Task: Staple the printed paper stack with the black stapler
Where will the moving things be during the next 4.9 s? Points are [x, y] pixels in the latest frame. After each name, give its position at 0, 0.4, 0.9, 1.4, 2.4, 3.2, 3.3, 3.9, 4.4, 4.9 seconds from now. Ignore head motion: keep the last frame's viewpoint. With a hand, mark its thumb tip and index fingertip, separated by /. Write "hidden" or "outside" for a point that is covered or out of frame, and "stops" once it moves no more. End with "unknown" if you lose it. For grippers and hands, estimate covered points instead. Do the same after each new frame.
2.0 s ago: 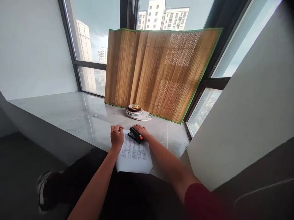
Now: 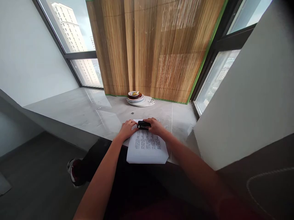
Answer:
left hand: [138, 128]/[138, 126] [138, 128]/[138, 125] [138, 129]/[138, 125] [138, 128]/[138, 126] [132, 119]/[131, 115] [130, 121]/[133, 118] [130, 121]/[133, 119] [136, 122]/[135, 121] [137, 123]/[138, 121] [129, 116]/[129, 117]
right hand: [147, 127]/[142, 122] [143, 126]/[143, 120] [158, 120]/[155, 121] [156, 122]/[154, 120] [149, 122]/[146, 118] [143, 127]/[137, 127] [145, 124]/[139, 123] [138, 128]/[140, 122] [139, 126]/[136, 127] [163, 118]/[163, 119]

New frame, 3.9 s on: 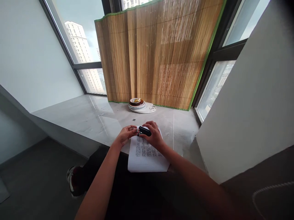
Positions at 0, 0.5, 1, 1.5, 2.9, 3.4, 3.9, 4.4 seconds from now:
left hand: [137, 129]/[137, 128] [139, 131]/[139, 128] [130, 123]/[131, 124] [135, 122]/[137, 120] [134, 127]/[135, 124] [136, 129]/[136, 130] [137, 131]/[138, 130] [132, 130]/[134, 128]
right hand: [140, 135]/[142, 129] [140, 134]/[137, 134] [165, 124]/[164, 126] [161, 121]/[157, 121] [144, 135]/[142, 129] stops

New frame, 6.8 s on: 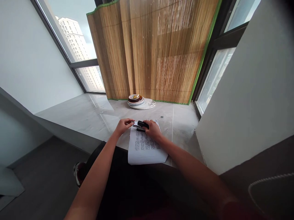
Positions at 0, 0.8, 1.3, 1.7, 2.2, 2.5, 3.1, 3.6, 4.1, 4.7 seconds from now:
black stapler: [143, 126] [143, 125] [143, 125] [142, 126] [142, 126] [142, 126] [142, 125] [142, 125] [142, 129] [151, 131]
left hand: [134, 124]/[135, 122] [136, 125]/[137, 125] [136, 126]/[138, 125] [137, 126]/[137, 125] [137, 126]/[138, 125] [136, 125]/[138, 126] [135, 126]/[137, 126] [135, 126]/[136, 125] [136, 132]/[137, 120] [130, 124]/[129, 122]
right hand: [144, 127]/[142, 123] [143, 127]/[142, 123] [143, 127]/[142, 123] [143, 127]/[142, 123] [143, 127]/[142, 123] [143, 127]/[142, 123] [143, 127]/[142, 123] [143, 128]/[142, 123] [142, 131]/[138, 127] [154, 118]/[155, 122]

